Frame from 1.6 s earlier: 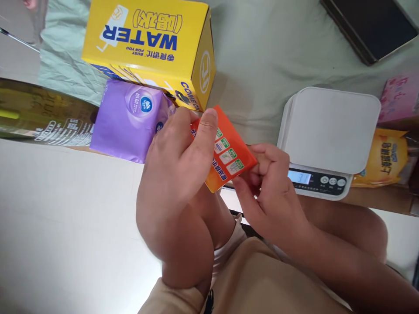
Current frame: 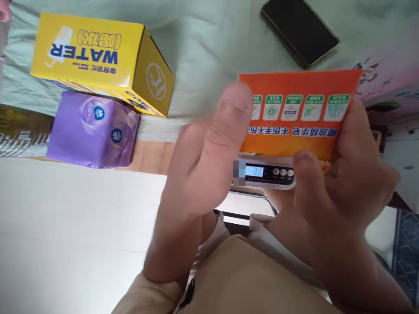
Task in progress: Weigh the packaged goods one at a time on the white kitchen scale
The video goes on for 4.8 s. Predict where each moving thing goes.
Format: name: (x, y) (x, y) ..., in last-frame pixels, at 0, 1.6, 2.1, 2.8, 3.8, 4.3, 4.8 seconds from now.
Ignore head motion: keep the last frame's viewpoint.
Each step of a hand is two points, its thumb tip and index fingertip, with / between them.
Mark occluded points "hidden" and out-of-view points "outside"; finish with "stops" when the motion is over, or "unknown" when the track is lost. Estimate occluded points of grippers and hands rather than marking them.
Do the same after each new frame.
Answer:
orange soap pack: (293, 118) (306, 110) (306, 110) (306, 110) (285, 116) (325, 45) (286, 31)
right hand: (293, 155)/(330, 93) (345, 154)/(344, 121) (363, 157)/(348, 135) (349, 164)/(376, 137) (288, 136)/(261, 91) (312, 96)/outside (281, 65)/outside

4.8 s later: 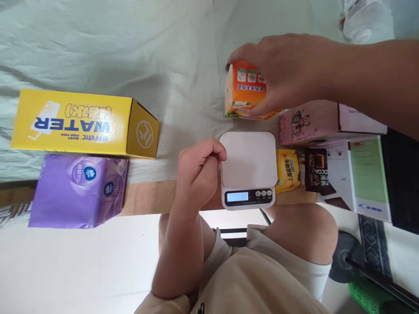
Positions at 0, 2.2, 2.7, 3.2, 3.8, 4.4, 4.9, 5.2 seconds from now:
orange soap pack: (249, 90) hidden (310, 82) stops
yellow WATER box: (84, 124) (84, 124) (84, 124) (84, 124) (138, 124) (159, 125) (273, 156) (278, 158)
left hand: (209, 164)/(222, 168) (203, 151)/(210, 150) (198, 153)/(206, 153) (140, 170)/(141, 183) (95, 192)/(86, 205) (95, 148)/(106, 132) (172, 224)/(226, 174) (193, 201)/(234, 168)

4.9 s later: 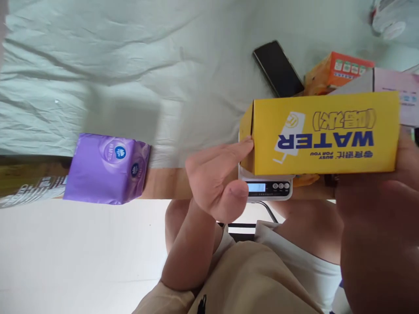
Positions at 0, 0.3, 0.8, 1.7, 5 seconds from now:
yellow WATER box: (319, 135) (313, 143) (311, 140) (311, 140) hidden
left hand: (232, 185)/(277, 147) (241, 172)/(276, 147) (229, 133)/(222, 149) (247, 130)/(240, 161) unknown
right hand: (369, 177)/(368, 115) (352, 187)/(344, 133) (360, 189)/(402, 157) (366, 191)/(394, 163) unknown

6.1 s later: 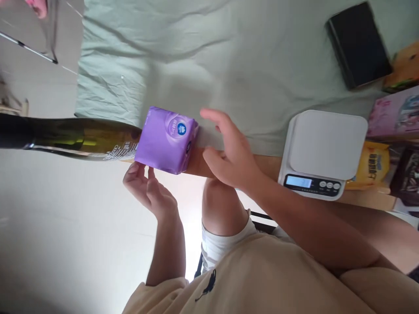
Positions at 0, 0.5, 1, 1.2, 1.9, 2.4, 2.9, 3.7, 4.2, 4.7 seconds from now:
purple tissue pack: (166, 140) (201, 139) (357, 136) (375, 138) (375, 138) (375, 138) (382, 140) outside hidden hidden
left hand: (153, 178)/(140, 169) (201, 194)/(152, 156) unknown
right hand: (207, 149)/(195, 116) (240, 162)/(231, 120) (364, 171)/(407, 153) (365, 180)/(415, 155) (394, 209)/outside (365, 203)/(414, 191) (349, 191)/outside unknown

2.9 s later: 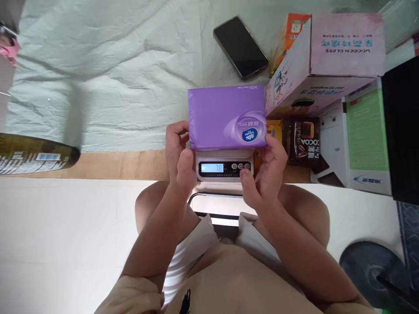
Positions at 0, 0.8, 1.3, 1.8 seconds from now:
purple tissue pack: (227, 118) (248, 112) hidden hidden
left hand: (185, 151)/(196, 130) (192, 173)/(206, 139) unknown

